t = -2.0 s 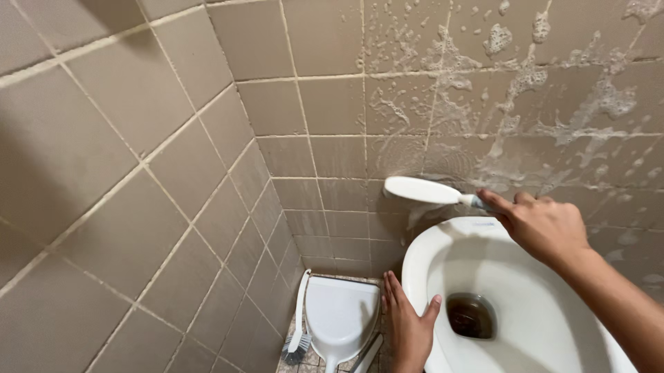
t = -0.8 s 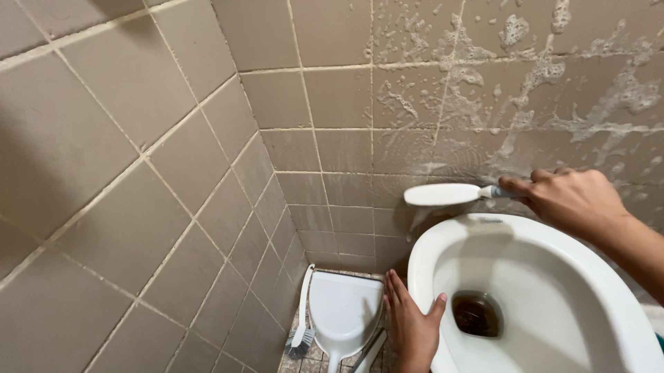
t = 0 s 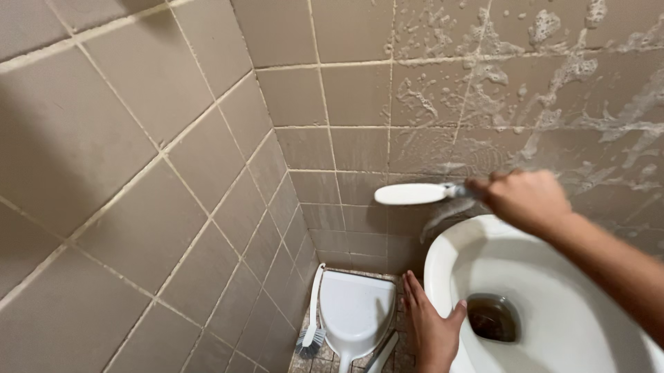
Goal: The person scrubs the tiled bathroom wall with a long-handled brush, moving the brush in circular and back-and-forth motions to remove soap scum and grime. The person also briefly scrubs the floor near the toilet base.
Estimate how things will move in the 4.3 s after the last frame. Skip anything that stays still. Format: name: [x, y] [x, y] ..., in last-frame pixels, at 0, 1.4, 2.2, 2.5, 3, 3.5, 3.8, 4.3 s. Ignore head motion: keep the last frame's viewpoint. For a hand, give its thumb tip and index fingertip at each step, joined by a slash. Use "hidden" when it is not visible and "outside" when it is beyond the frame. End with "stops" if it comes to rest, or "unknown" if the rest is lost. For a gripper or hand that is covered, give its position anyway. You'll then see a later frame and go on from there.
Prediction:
white scrub brush with grey handle and dark bristles: [434, 192] [457, 199] [477, 176] [454, 163] [431, 201] [422, 199] [436, 212] [387, 231]
left hand: [464, 302]/[404, 274] [463, 309]/[407, 273] [462, 311]/[407, 273] [462, 312]/[407, 273] [464, 312]/[408, 273] [466, 312]/[409, 269] [467, 311]/[409, 269] [408, 295]/[387, 283]
right hand: [485, 192]/[469, 184] [516, 205]/[503, 193] [540, 199]/[540, 180] [511, 189]/[514, 170] [481, 194]/[460, 184] [476, 193]/[458, 183] [486, 205]/[466, 193] [413, 282]/[412, 282]

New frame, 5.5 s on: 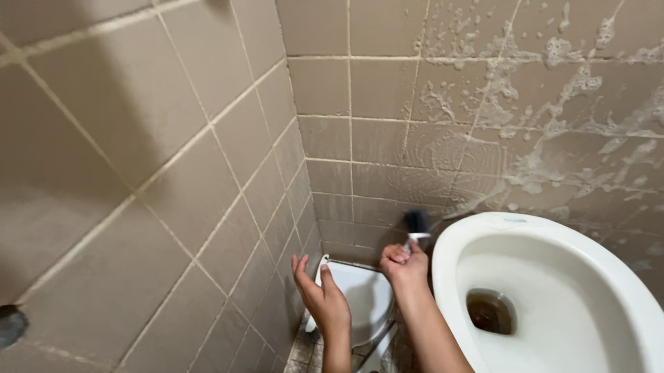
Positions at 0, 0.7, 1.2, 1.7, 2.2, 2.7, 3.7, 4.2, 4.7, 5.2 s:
white scrub brush with grey handle and dark bristles: [415, 234] [419, 243] [428, 253] [405, 254] [380, 250] [391, 260] [423, 267] [396, 267] [377, 267] [412, 246]
left hand: [323, 268]/[306, 257] [321, 266]/[303, 256] [328, 264]/[310, 253] [332, 262]/[314, 252] [330, 261]/[312, 250] [329, 262]/[313, 250] [331, 261]/[313, 250] [329, 263]/[311, 251] [327, 263]/[308, 251] [348, 260]/[336, 244]
right hand: [412, 241]/[407, 250] [412, 252]/[402, 260] [422, 264]/[416, 274] [403, 271]/[399, 285] [377, 272]/[373, 283] [383, 275]/[377, 287] [417, 285]/[411, 292] [394, 286]/[390, 296] [373, 286]/[371, 297] [422, 301]/[419, 313]

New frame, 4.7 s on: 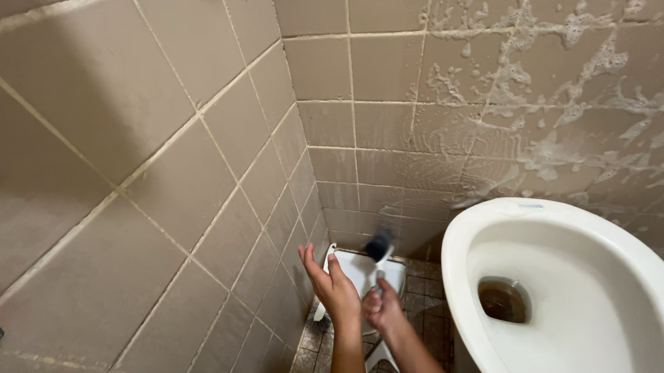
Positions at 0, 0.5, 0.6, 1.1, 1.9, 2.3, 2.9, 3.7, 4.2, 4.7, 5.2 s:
white scrub brush with grey handle and dark bristles: [382, 257] [416, 237] [448, 224] outside outside outside outside hidden hidden outside outside
left hand: [329, 256]/[309, 244] [350, 253]/[338, 236] [383, 252]/[374, 232] [536, 297]/[527, 268] [535, 363]/[529, 318] [529, 340]/[523, 296] [500, 332]/[495, 298] [489, 267]/[472, 234] [314, 170]/[288, 133] [232, 77]/[232, 41] [199, 49]/[184, 4]
right hand: [378, 276]/[375, 288] [427, 294]/[424, 307] [459, 287]/[454, 297] outside outside outside outside unknown

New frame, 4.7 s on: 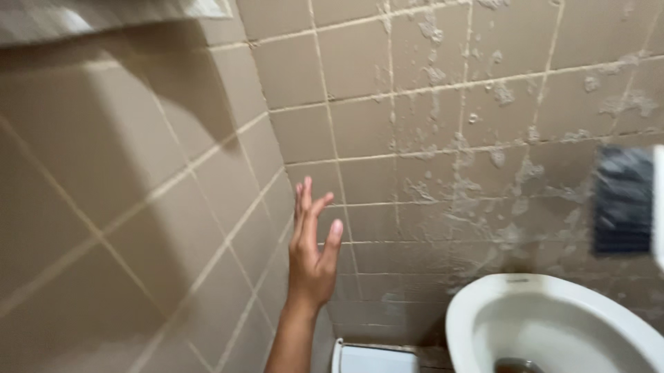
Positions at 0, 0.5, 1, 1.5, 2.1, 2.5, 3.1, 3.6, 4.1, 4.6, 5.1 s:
white scrub brush with grey handle and dark bristles: [652, 223] [456, 106] outside outside outside outside outside outside [462, 1] [437, 45] [421, 72]
left hand: [338, 221]/[331, 194] [313, 202]/[303, 175] [324, 208]/[315, 184] [327, 211]/[313, 180] [316, 230]/[301, 202] [302, 231]/[283, 205] [301, 227]/[281, 202] [299, 229]/[280, 203] [298, 229]/[280, 201] [293, 225]/[278, 190] [297, 222]/[281, 190]
right hand: [644, 300]/[634, 286] [485, 174]/[496, 132] [449, 52]/[451, 1] [454, 13]/outside [427, 29]/outside [471, 17]/outside [454, 29]/outside [469, 37]/outside [487, 64]/[480, 16] [481, 94]/[461, 59] [467, 119]/[451, 84]

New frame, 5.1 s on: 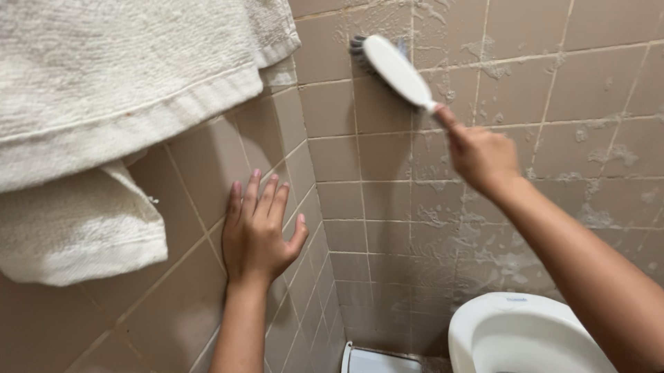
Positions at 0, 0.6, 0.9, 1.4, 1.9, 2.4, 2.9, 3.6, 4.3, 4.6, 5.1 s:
white scrub brush with grey handle and dark bristles: [415, 89] [443, 56] [401, 73] [398, 82] [402, 76] [418, 81] [426, 89] [398, 140] [443, 124] [403, 136] [407, 142]
left hand: [297, 214]/[284, 185] [298, 217]/[282, 190] [299, 219]/[281, 191] [301, 219]/[284, 190] [301, 219]/[283, 191] [298, 214]/[283, 188] [297, 216]/[281, 191] [296, 217]/[279, 191] [300, 224]/[292, 198] [304, 227]/[294, 199] [307, 229]/[292, 201]
right hand: [454, 133]/[441, 101] [470, 106]/[461, 72] [434, 124]/[424, 92] [431, 128]/[423, 95] [433, 127]/[426, 93] [444, 132]/[434, 104] [449, 145]/[446, 111] [430, 183]/[421, 154] [477, 165]/[463, 139] [440, 175]/[429, 149] [444, 179]/[432, 155]

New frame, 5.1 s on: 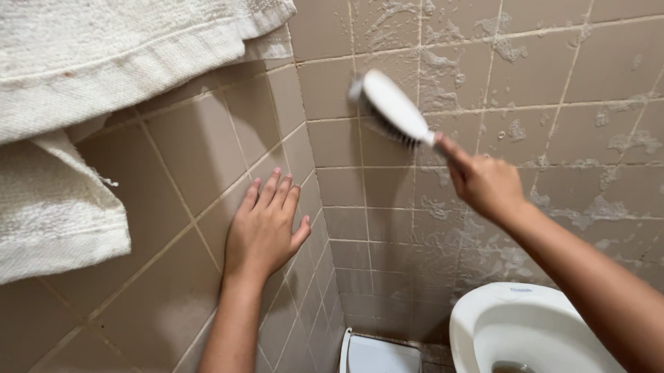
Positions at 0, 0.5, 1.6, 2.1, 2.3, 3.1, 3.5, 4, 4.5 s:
white scrub brush with grey handle and dark bristles: [413, 123] [424, 140] [416, 154] [428, 159] [410, 174] [444, 169] [418, 202] [415, 212] [415, 193]
right hand: [452, 163]/[440, 137] [457, 181]/[447, 156] [452, 191]/[442, 166] [465, 201]/[456, 176] [452, 208]/[438, 184] [483, 205]/[471, 180] [457, 230]/[444, 206] [461, 238]/[441, 217] [449, 227]/[440, 204]

